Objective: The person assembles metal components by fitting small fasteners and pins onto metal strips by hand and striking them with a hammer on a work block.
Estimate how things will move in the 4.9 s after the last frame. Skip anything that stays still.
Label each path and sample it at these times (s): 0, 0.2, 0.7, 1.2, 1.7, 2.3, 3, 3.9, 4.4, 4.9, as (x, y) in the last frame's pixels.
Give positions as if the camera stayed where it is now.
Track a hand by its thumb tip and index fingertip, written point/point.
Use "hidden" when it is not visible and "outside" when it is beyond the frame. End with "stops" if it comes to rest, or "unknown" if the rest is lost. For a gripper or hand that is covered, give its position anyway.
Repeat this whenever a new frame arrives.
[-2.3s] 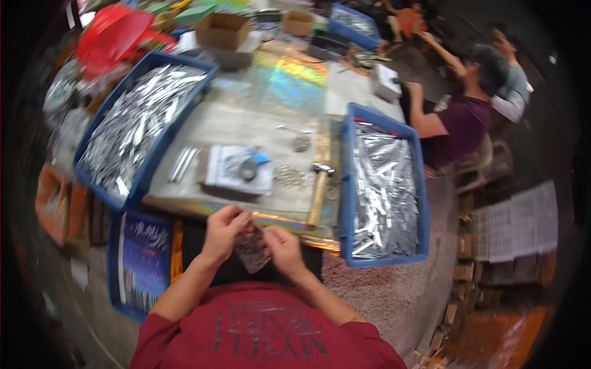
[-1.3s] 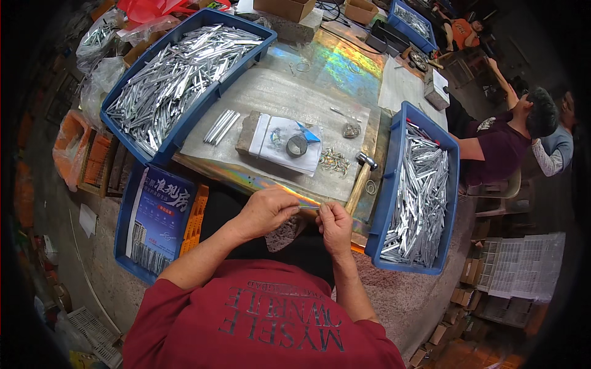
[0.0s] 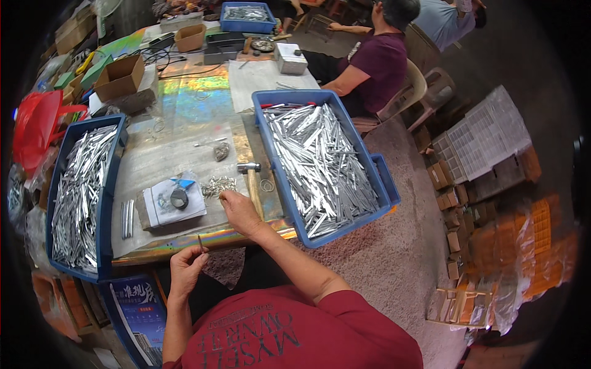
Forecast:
left hand: (208, 257)/(208, 251) (209, 256)/(208, 252) (205, 248)/(205, 249) (207, 249)/(207, 252) (204, 253)/(203, 257) (204, 241)/(207, 240) (195, 239)/(199, 239) (193, 241)/(197, 242) (197, 244)/(200, 242) (198, 244)/(200, 242)
right hand: (224, 199)/(224, 197) (227, 205)/(228, 204) (211, 239)/(214, 242) (208, 244)/(211, 245) (208, 250)/(211, 250) (221, 242)/(222, 249) (220, 244)/(223, 253) (218, 244)/(220, 252) (218, 245)/(219, 251) (216, 242)/(214, 249)

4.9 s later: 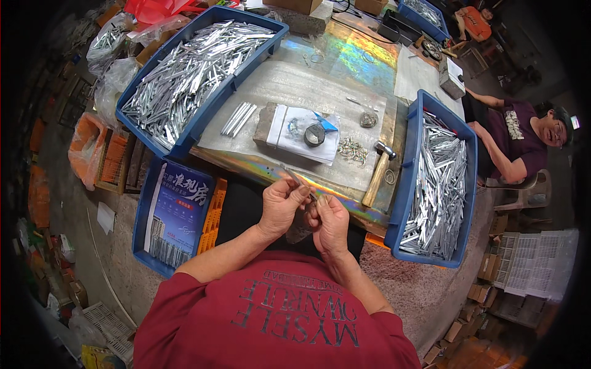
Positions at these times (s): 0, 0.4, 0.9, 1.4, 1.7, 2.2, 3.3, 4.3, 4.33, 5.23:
wooden-handled hammer: (378, 173) (378, 173) (378, 173) (378, 173) (378, 173) (378, 173) (378, 173) (346, 154) (345, 153) (361, 148)
thin silver metal strip: (297, 182) (292, 175) (295, 173) (293, 119) (296, 118) (312, 128) (317, 133) (323, 142) stops
left hand: (306, 186)/(307, 186) (298, 178)/(300, 178) (303, 178)/(307, 181) (302, 124)/(304, 126) (305, 121)/(306, 122) (313, 128)/(311, 124) (315, 131)/(312, 128) (319, 136)/(316, 131) stops
right hand: (322, 195)/(316, 200) (321, 194)/(316, 199) (320, 190)/(316, 196) (326, 197)/(318, 196) (327, 198)/(319, 198) (336, 190)/(327, 192) (318, 157)/(319, 141) (352, 179)/(361, 150) (351, 179)/(357, 149) (363, 177)/(371, 147)

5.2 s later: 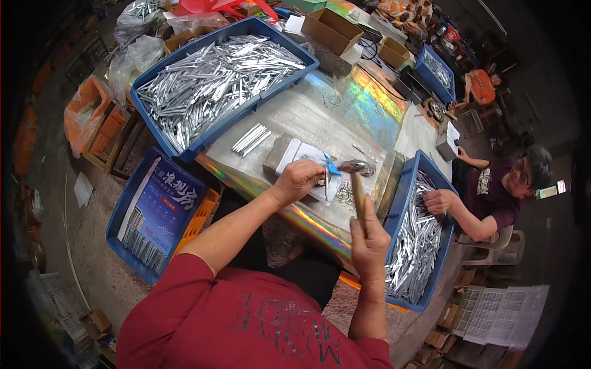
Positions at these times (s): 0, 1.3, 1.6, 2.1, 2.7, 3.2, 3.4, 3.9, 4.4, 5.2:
wooden-handled hammer: (359, 197) (366, 217) stops
thin silver metal strip: (327, 182) (321, 226) (320, 233) (319, 229) hidden hidden hidden hidden hidden hidden
left hand: (324, 176)/(322, 171) (315, 220)/(313, 216) (317, 234)/(317, 228) (309, 232)/(305, 227) (245, 143)/(240, 142) (223, 122)/(219, 121) (202, 124)/(194, 120) (204, 120)/(194, 118) (196, 121)/(187, 122) (267, 212)/(267, 208)
right hand: (356, 223)/(369, 198) (327, 232)/(340, 218) (323, 234)/(327, 229) (337, 222)/(326, 222) (325, 231)/(317, 227) (322, 232)/(316, 230) (319, 233)/(312, 231) (312, 236)/(305, 233) (304, 235)/(298, 232) (315, 233)/(308, 229)

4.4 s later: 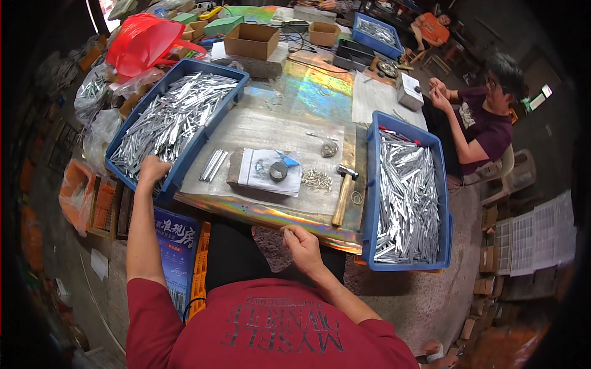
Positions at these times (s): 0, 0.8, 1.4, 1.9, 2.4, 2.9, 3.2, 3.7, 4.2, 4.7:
thin silver metal strip: hidden (257, 213) (283, 225) (263, 214) (267, 217) (268, 219) (268, 218) (269, 218) (274, 210) (275, 213)
left hand: (167, 165)/(160, 169) (239, 220)/(239, 216) (269, 223)/(269, 215) (273, 218)/(277, 218) (273, 220)/(277, 221) (274, 222)/(279, 223) (277, 223)/(280, 225) (275, 221)/(279, 223) (279, 210)/(284, 213) (279, 214)/(286, 217)
right hand: (287, 231)/(282, 230) (296, 225)/(290, 224) (304, 228)/(301, 228) (324, 208)/(325, 206) (328, 200)/(330, 199) (326, 203)/(329, 200) (327, 203)/(328, 203) (329, 197)/(331, 195) (301, 223)/(306, 213) (295, 228)/(300, 218)

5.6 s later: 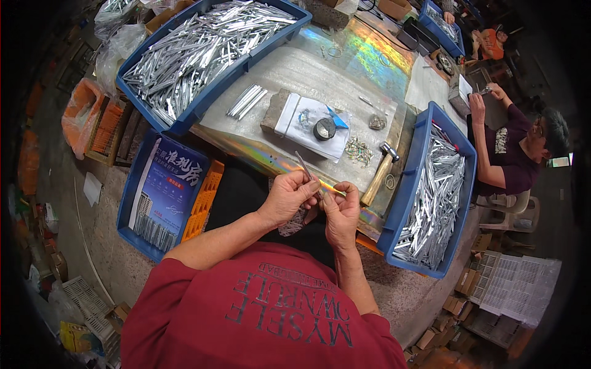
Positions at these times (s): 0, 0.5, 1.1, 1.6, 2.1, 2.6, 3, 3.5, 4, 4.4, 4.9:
wooden-handled hammer: (380, 173) (380, 173) (380, 173) (380, 173) (380, 173) (380, 173) (382, 172) (387, 167) (415, 153) (433, 152) (383, 164)
thin silver metal strip: (309, 174) (291, 142) (308, 110) (315, 114) (331, 116) (329, 125) (328, 133) (329, 135) (331, 136) (329, 137) (317, 130)
left hand: (317, 182)/(319, 187) (301, 143)/(303, 146) (317, 114)/(317, 115) (321, 117)/(319, 116) (328, 126)/(327, 121) (328, 124)/(325, 120) (328, 128)/(326, 122) (328, 126)/(327, 123) (329, 128)/(329, 124) (328, 129)/(327, 123) (311, 125)/(316, 123)
right hand: (328, 194)/(336, 185) (331, 193)/(334, 180) (334, 199)/(334, 189) (336, 199)/(334, 191) (332, 120)/(337, 105) (321, 144)/(325, 133) (377, 179)/(392, 169) (374, 183)/(379, 169) (392, 177)/(418, 147) (400, 174)/(424, 141) (373, 174)/(385, 159)

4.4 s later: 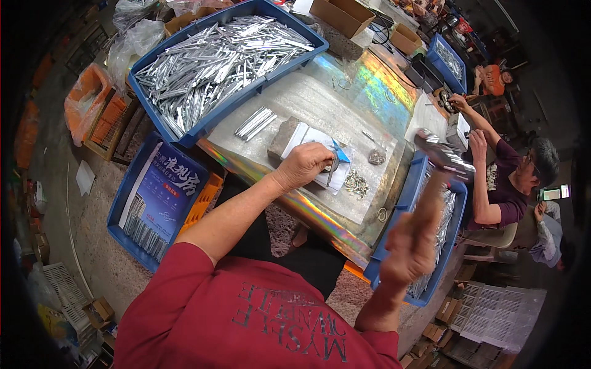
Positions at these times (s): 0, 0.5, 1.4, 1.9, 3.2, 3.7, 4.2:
wooden-handled hammer: (428, 198) (378, 199) (377, 210) stops
thin silver metal strip: (331, 169) (321, 161) (312, 147) (318, 185) (328, 219) (277, 155) hidden
left hand: (331, 162)/(332, 156) (316, 155)/(321, 154) (319, 142)/(320, 140) (328, 184)/(326, 184) (318, 222)/(317, 218) (268, 166)/(265, 162) (252, 126)/(245, 125)
right hand: (396, 214)/(421, 187) (368, 208)/(381, 194) (360, 215)/(380, 213) (347, 219)/(366, 209) (337, 222)/(332, 222) (348, 232)/(341, 223) unknown

